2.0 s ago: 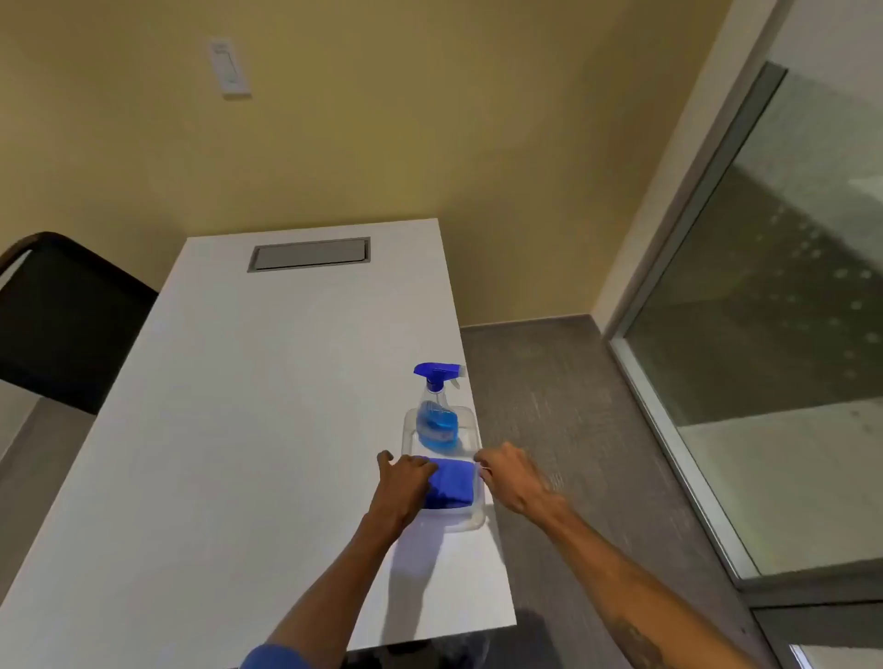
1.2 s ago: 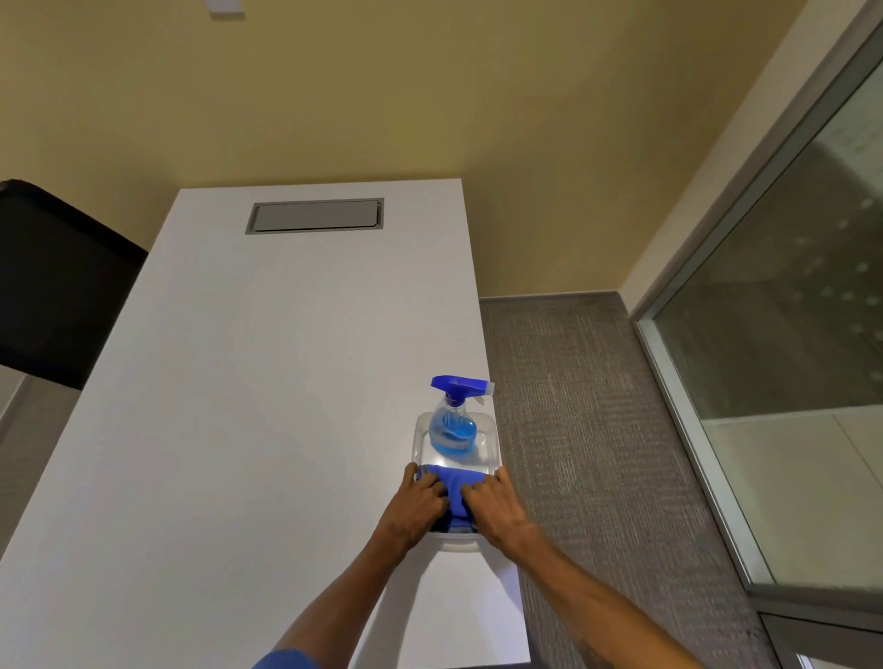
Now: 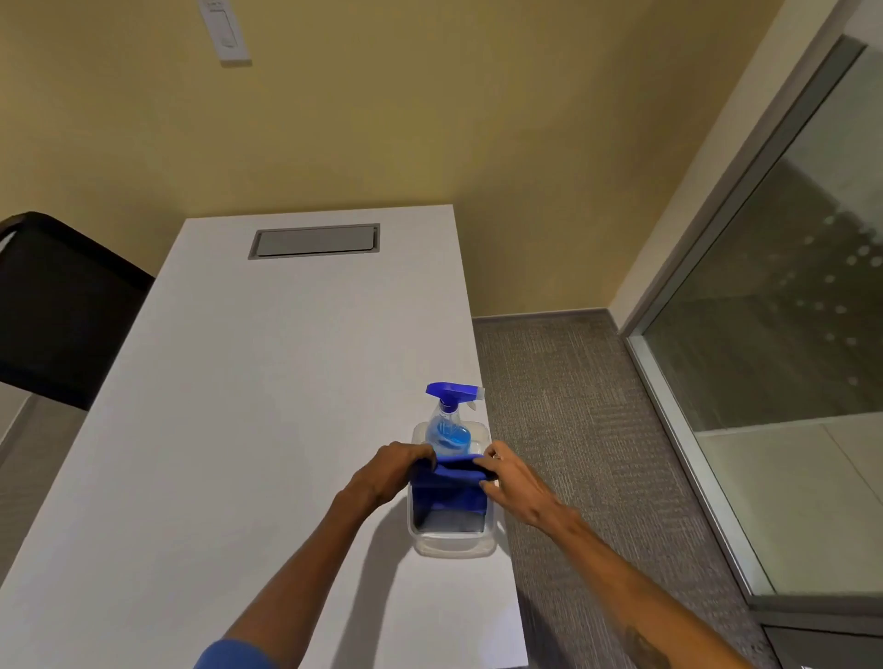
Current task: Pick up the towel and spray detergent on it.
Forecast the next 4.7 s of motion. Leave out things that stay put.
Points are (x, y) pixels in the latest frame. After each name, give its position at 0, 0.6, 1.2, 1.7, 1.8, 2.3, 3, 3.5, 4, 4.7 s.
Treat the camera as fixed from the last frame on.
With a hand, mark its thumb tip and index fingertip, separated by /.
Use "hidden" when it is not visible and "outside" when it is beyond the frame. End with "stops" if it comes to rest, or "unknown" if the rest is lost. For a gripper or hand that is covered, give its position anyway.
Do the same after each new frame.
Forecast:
blue and gray towel: (451, 491) (465, 480) (536, 567) (547, 593) (534, 590) (394, 513) (349, 466) (361, 421) (473, 385) (540, 414)
blue detergent spray bottle: (448, 426) (448, 426) (448, 426) (448, 426) (448, 426) (448, 426) (444, 442) (484, 479) (590, 648) outside
left hand: (431, 465)/(430, 467) (422, 455)/(444, 440) (467, 483)/(486, 414) (529, 610)/(510, 508) (514, 590)/(500, 500) (362, 479)/(387, 478) (309, 427)/(351, 433) (310, 377)/(355, 381) (422, 341)/(463, 341) (501, 361)/(532, 364)
right hand: (480, 479)/(470, 463) (507, 455)/(494, 445) (629, 505)/(609, 473) (587, 487)/(579, 481) (577, 484)/(565, 471) (471, 449)/(499, 419) (432, 419)/(462, 407) (481, 413)/(488, 384) (510, 505)/(514, 518) (629, 526)/(616, 529)

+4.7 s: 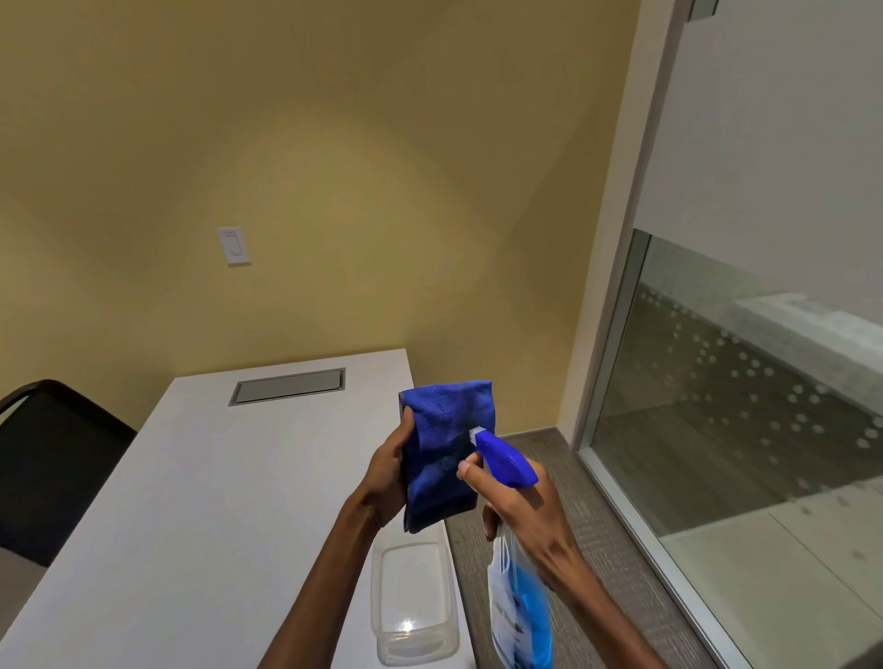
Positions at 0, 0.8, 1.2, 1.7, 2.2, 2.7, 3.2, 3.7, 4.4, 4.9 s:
blue and gray towel: (444, 452) (447, 454) (445, 452) (450, 461) (447, 460) (446, 459) (422, 448) (344, 444) (356, 435) (413, 423)
blue detergent spray bottle: (516, 568) (523, 607) (528, 618) (545, 619) (574, 623) (540, 618) (476, 557) (397, 496) (399, 496) (412, 505)
left hand: (414, 416)/(440, 425) (412, 419)/(441, 429) (407, 418)/(436, 425) (403, 419)/(439, 427) (395, 416)/(433, 422) (403, 415)/(437, 424) (372, 414)/(405, 418) (298, 421)/(330, 419) (316, 411)/(347, 408) (374, 398)/(404, 398)
right hand: (465, 467)/(470, 483) (478, 472)/(490, 507) (482, 478)/(490, 515) (505, 470)/(514, 507) (530, 468)/(534, 490) (492, 482)/(498, 519) (460, 463)/(465, 486) (401, 483)/(421, 464) (395, 490)/(417, 478) (445, 502)/(461, 467)

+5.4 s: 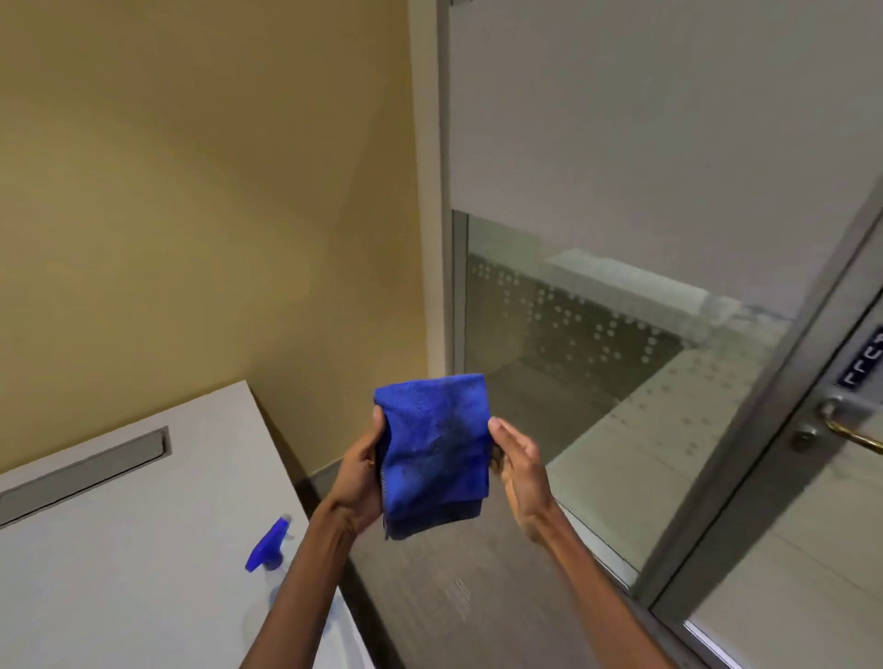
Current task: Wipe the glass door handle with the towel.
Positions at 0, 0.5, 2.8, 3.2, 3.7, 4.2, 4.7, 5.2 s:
blue and gray towel: (435, 452) (741, 487) outside outside outside outside outside outside
left hand: (393, 410)/(433, 417) (678, 403)/(736, 435) outside outside outside stops
right hand: (495, 420)/(476, 429) (833, 465)/(779, 457) outside outside outside outside/(881, 376) (861, 416)/(845, 396) (838, 427)/(819, 408)

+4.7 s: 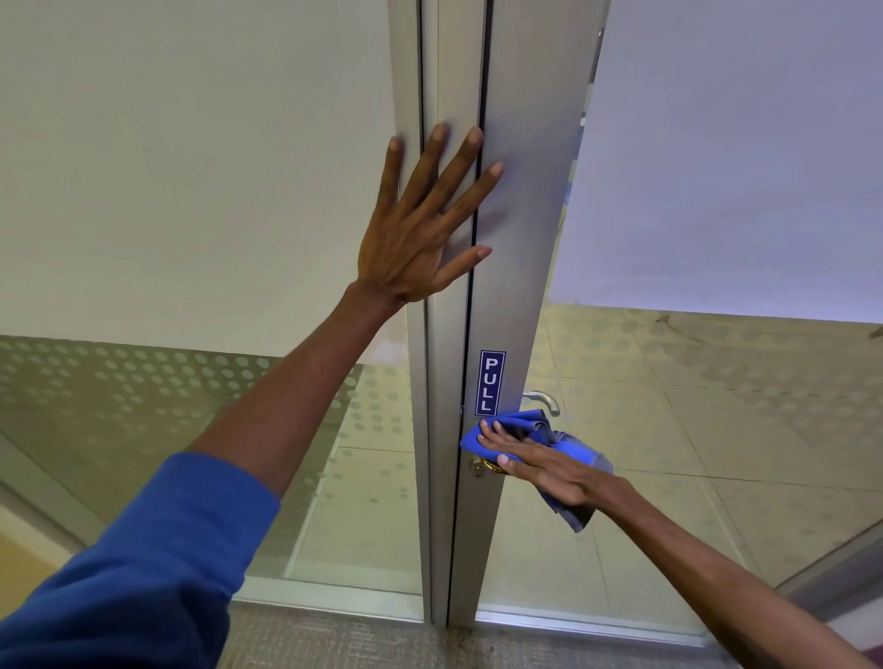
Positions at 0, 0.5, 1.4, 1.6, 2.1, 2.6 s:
right hand: (499, 459)/(480, 434) (488, 477)/(466, 453) (524, 492)/(497, 478) (499, 486)/(476, 465) (472, 465)/(468, 452) (507, 494)/(483, 470)

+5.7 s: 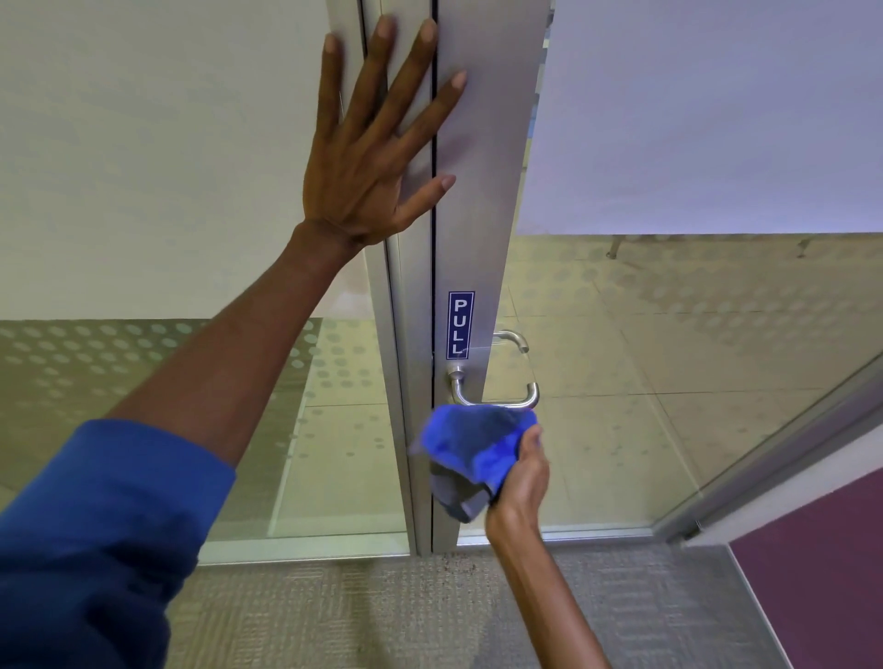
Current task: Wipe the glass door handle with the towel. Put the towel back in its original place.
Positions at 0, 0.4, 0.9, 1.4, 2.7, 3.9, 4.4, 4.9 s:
blue and gray towel: (475, 454) (523, 389) (500, 415) (492, 413) (573, 463) (515, 477) (496, 494) (521, 474)
left hand: (452, 162)/(446, 63) (452, 160)/(445, 62) (453, 155)/(443, 59) (451, 157)/(446, 62) (448, 172)/(442, 66) (473, 458)/(484, 436) (443, 480)/(456, 430) (430, 415)/(450, 382)
right hand: (550, 422)/(523, 408) (517, 392)/(506, 393) (488, 376)/(468, 388) (453, 418)/(447, 409) (580, 417)/(561, 408) (568, 424)/(507, 429) (547, 477)/(524, 430) (609, 428)/(590, 405)

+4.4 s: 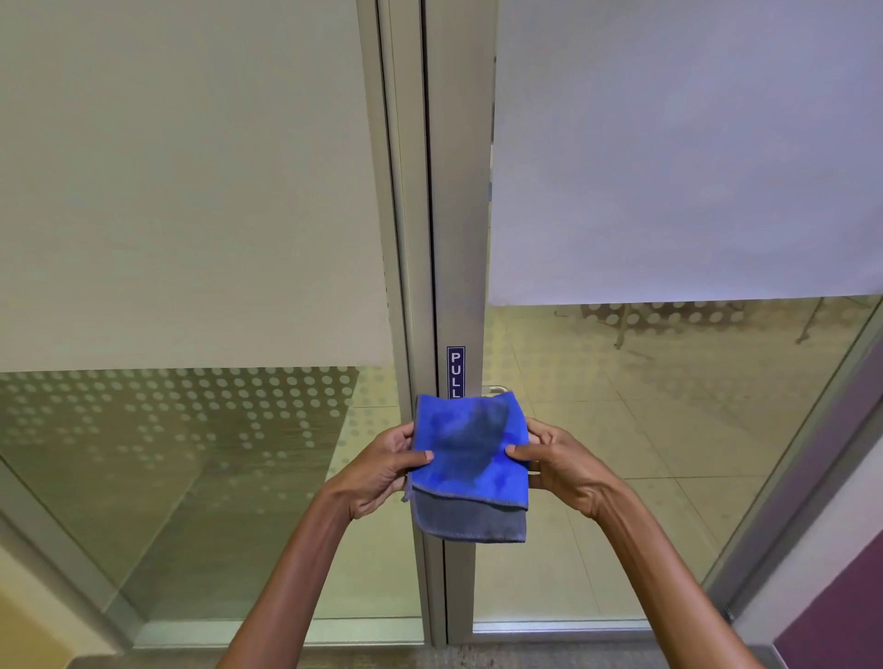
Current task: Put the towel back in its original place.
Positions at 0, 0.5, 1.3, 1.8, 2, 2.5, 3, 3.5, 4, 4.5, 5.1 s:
blue and gray towel: (470, 465) (478, 431) (467, 424) (458, 440) (451, 439) (456, 429) (503, 451) (459, 594) outside hidden hidden
left hand: (434, 452)/(444, 424) (424, 398)/(435, 375) (415, 402)/(431, 415) (431, 440)/(430, 430) (425, 440)/(422, 421) (424, 440)/(421, 427) (466, 474)/(456, 454) (415, 627)/(410, 617) outside unknown
right hand: (504, 451)/(489, 422) (529, 402)/(513, 384) (519, 395)/(497, 383) (491, 423)/(486, 408) (481, 434)/(477, 419) (493, 437)/(485, 408) (554, 462)/(537, 435) (516, 575)/(490, 553) outside outside outside

